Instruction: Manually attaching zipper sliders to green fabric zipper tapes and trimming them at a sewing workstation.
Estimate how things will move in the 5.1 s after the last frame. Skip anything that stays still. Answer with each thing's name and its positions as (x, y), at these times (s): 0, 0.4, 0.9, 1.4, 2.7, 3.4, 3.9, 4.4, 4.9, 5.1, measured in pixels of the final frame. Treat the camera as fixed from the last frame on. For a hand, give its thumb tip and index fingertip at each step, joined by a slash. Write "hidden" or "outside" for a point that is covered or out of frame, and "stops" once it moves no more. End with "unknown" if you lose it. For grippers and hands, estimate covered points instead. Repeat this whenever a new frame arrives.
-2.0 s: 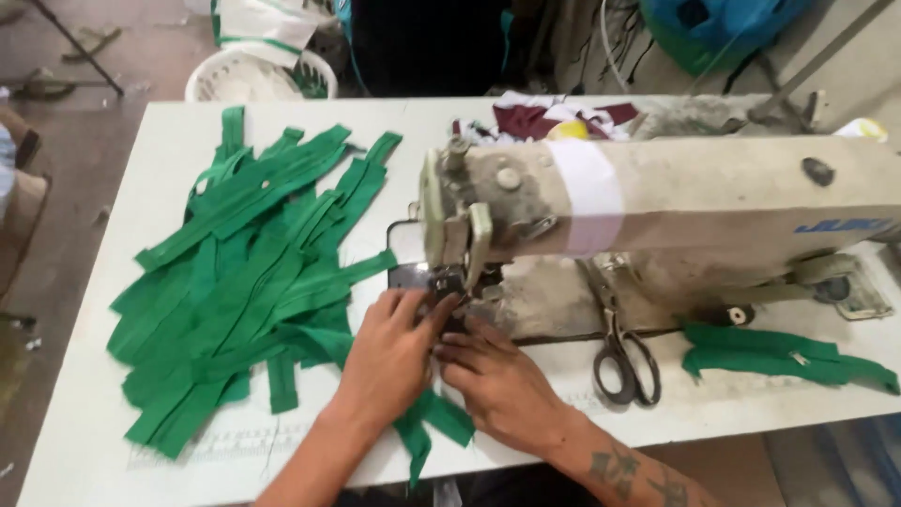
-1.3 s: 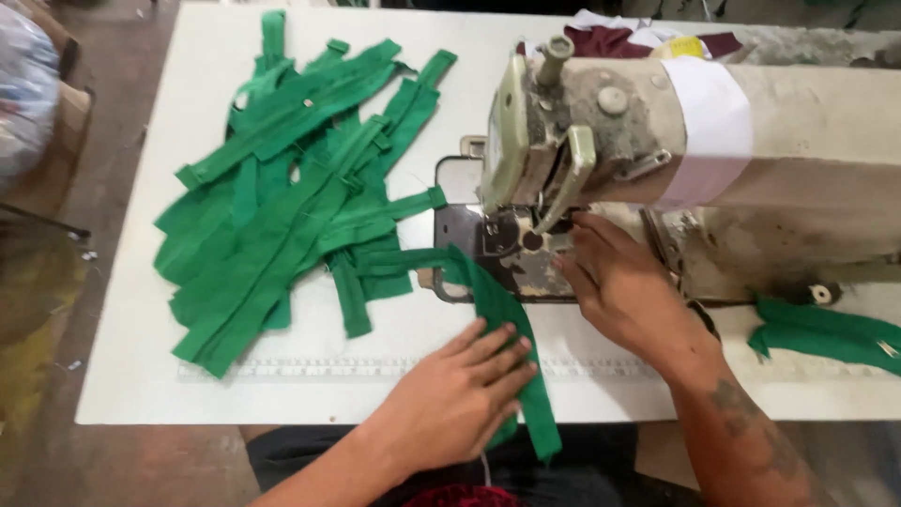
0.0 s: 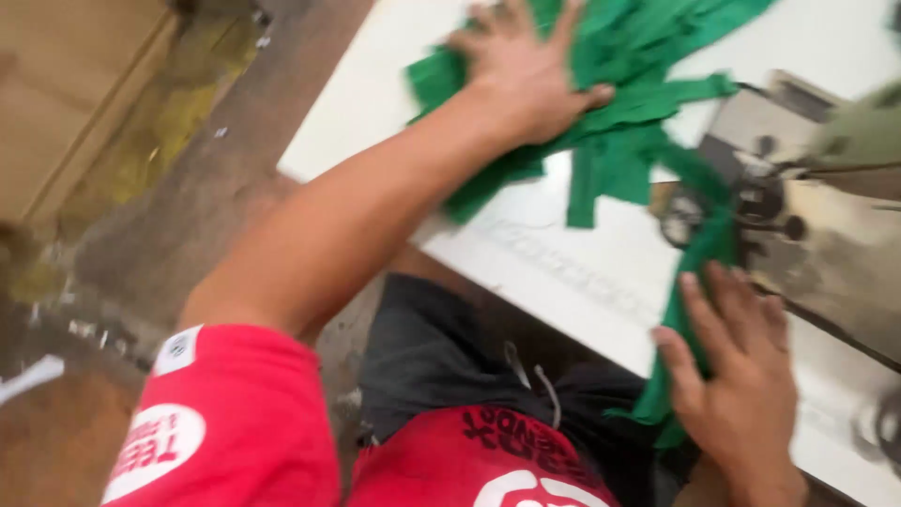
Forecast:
green zipper tape with slider: (697, 289) (723, 336) (708, 278) (692, 244) (727, 188) (727, 188) (739, 185) stops
pile of green zipper tapes: (577, 85) (607, 112) (577, 33) (542, 63) stops
left hand: (600, 83)/(574, 19) (544, 122)/(522, 81) (575, 43)/outside (689, 222)/(724, 195) (687, 274)/(717, 246) (667, 276)/(709, 239) (694, 290)/(713, 244) (692, 292)/(717, 240) (701, 287)/(751, 217) (702, 289)/(751, 218)
right hand: (663, 334)/(688, 278) (712, 284)/(715, 301) (660, 337)/(692, 274) (615, 292)/(664, 231) (629, 327)/(662, 311) (694, 295)/(693, 296) (705, 302)/(704, 300) (713, 347)/(729, 318) (662, 348)/(700, 306) (660, 349)/(701, 309)

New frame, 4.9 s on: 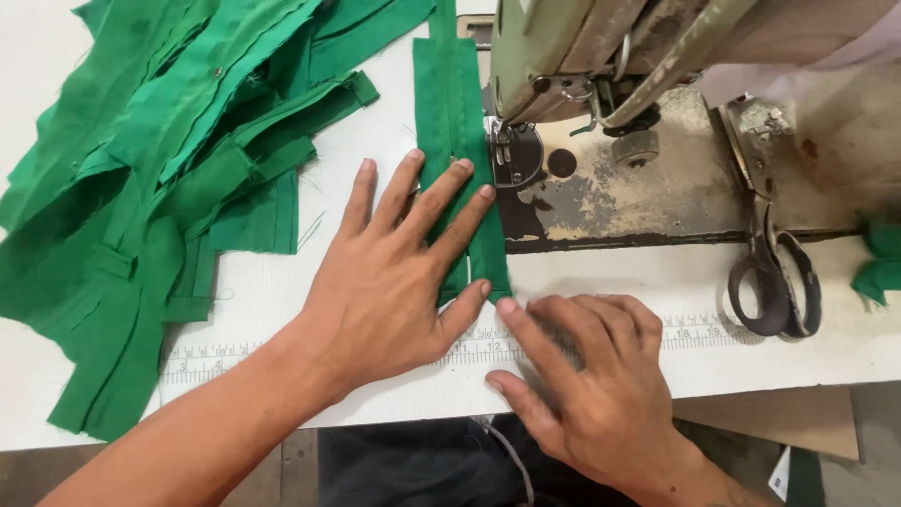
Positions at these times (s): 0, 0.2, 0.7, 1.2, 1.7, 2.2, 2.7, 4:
green zipper tape with slider: (455, 158) (455, 159) (454, 145) (462, 157) (464, 156) (463, 157) (454, 142) (451, 35)
left hand: (490, 288)/(491, 190) (492, 290)/(491, 191) (491, 277)/(495, 179) (476, 296)/(479, 270) (474, 289)/(463, 291) (473, 288)/(465, 291) (484, 273)/(481, 185) (485, 149)/(480, 76)
right hand: (492, 376)/(500, 310) (492, 377)/(503, 311) (469, 390)/(502, 291) (447, 402)/(487, 311) (477, 385)/(505, 311) (470, 383)/(492, 308) (464, 374)/(492, 295) (625, 98)/(554, 120)

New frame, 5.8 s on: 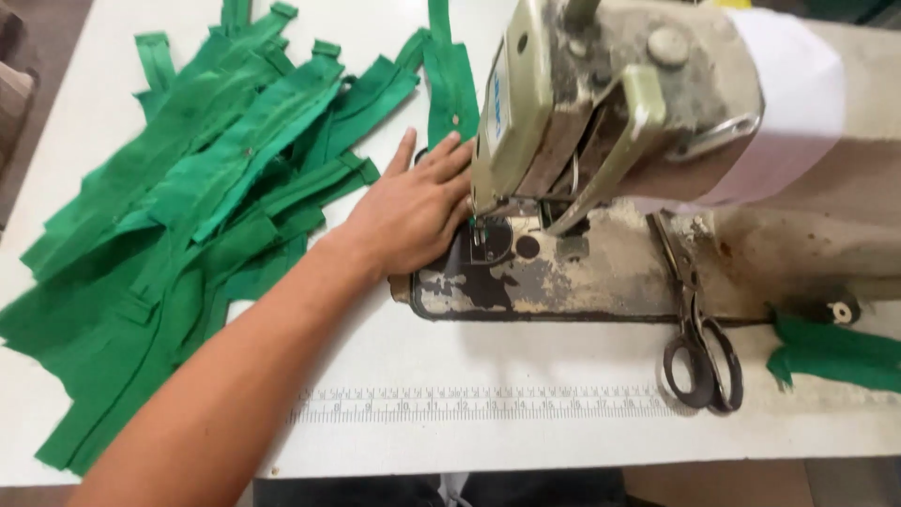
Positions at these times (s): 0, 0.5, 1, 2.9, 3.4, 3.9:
green zipper tape with slider: (455, 118) (463, 42) (387, 131) hidden outside (797, 364)
black-handled scissors: (690, 313) (690, 313) (690, 313) (661, 312) (675, 299) (675, 299)
green zipper tape: hidden hidden hidden (432, 218) (432, 218) (331, 217)
left hand: (474, 203)/(474, 186) (496, 125)/(507, 83) (434, 237)/(432, 168) unknown

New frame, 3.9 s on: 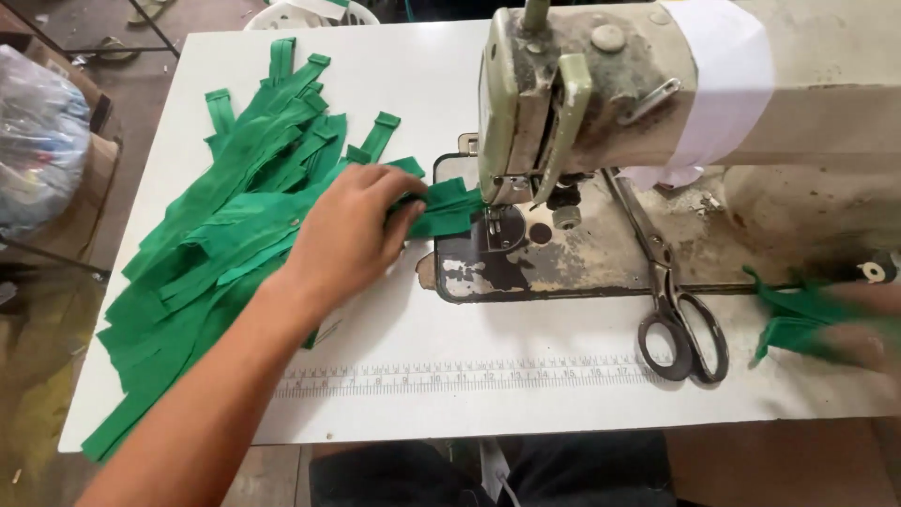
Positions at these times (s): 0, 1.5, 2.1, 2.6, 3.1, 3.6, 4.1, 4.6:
green zipper tape with slider: (824, 324) (876, 327) stops
green zipper tape: (359, 214) (472, 420) (518, 390) (455, 372) (397, 356) (341, 341) (353, 350) (365, 366)
metal zipper slider: hidden hidden hidden hidden hidden hidden (621, 313) (533, 332)
left hand: (422, 212)/(426, 195) (467, 418)/(468, 375) (507, 371)/(512, 366) unknown
right hand: (766, 352)/(765, 308) (485, 465)/(458, 409) (535, 395)/(541, 375) (525, 362)/(512, 353) (710, 233)/(696, 213) (741, 198)/(758, 199) (613, 318)/(621, 304) (532, 337)/(532, 318)

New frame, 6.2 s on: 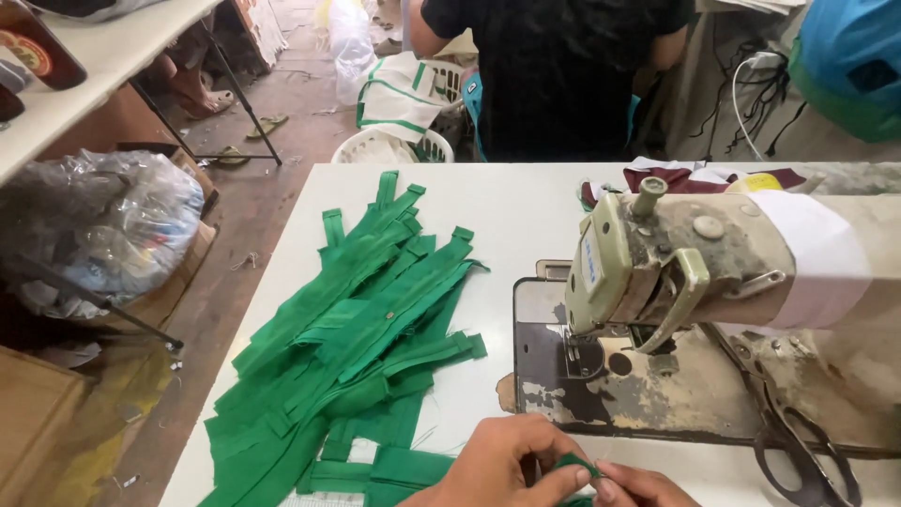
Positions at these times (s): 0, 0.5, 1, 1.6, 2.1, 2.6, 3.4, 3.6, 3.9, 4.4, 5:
green zipper tape: (429, 475) (453, 474) (451, 476) (439, 481) (443, 486) outside outside outside outside outside outside
metal zipper slider: hidden (622, 460) (608, 480) (603, 504) (598, 495) outside outside outside outside outside outside
left hand: (584, 468)/(582, 463) (578, 462)/(572, 459) (584, 473)/(577, 472) (587, 496)/outside (587, 487)/(564, 501) outside outside outside outside outside outside
right hand: (601, 485)/(589, 468) (627, 462)/(628, 482) (612, 481)/(617, 493) (605, 505)/outside (600, 501)/outside unknown

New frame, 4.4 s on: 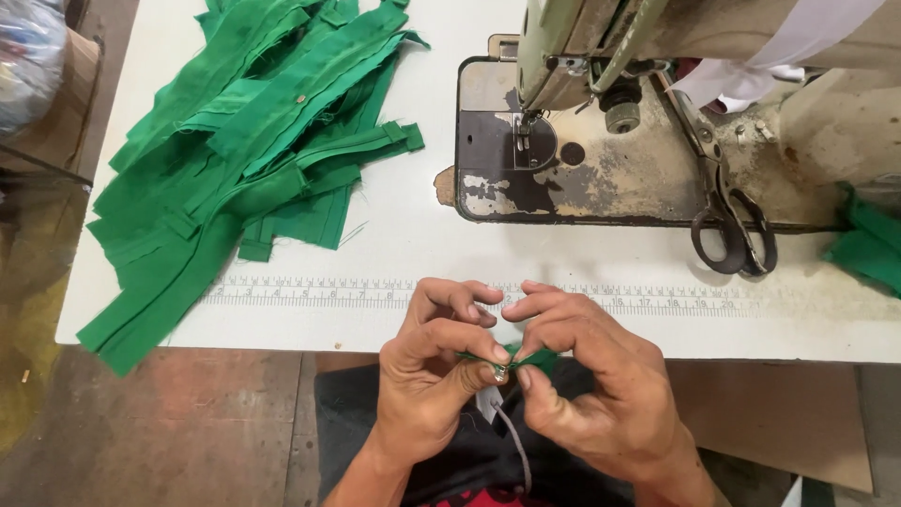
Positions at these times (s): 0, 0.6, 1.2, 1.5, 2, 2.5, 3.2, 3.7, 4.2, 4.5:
green zipper tape: (527, 361) (534, 363) (541, 364) (537, 364) (526, 373) (531, 394) (540, 407) (541, 412) (536, 410) (524, 406)
metal zipper slider: (500, 372) (507, 371) (518, 373) (536, 381) (527, 401) (522, 420) (529, 428) (529, 433) (523, 424) (537, 424)
left hand: (499, 365)/(497, 357) (505, 364)/(503, 354) (509, 364)/(509, 354) (510, 367)/(519, 367) (507, 391)/(513, 386) (504, 391)/(516, 389) (516, 406)/(514, 400) (510, 415)/(509, 409) (497, 399)/(507, 402) (514, 408)/(515, 402)
right hand: (522, 364)/(529, 360) (524, 362)/(532, 359) (528, 364)/(530, 356) (548, 375)/(538, 352) (534, 391)/(534, 384) (536, 405)/(535, 396) (540, 410)/(541, 405) (537, 416)/(535, 413) (530, 416)/(529, 403) (542, 422)/(532, 411)

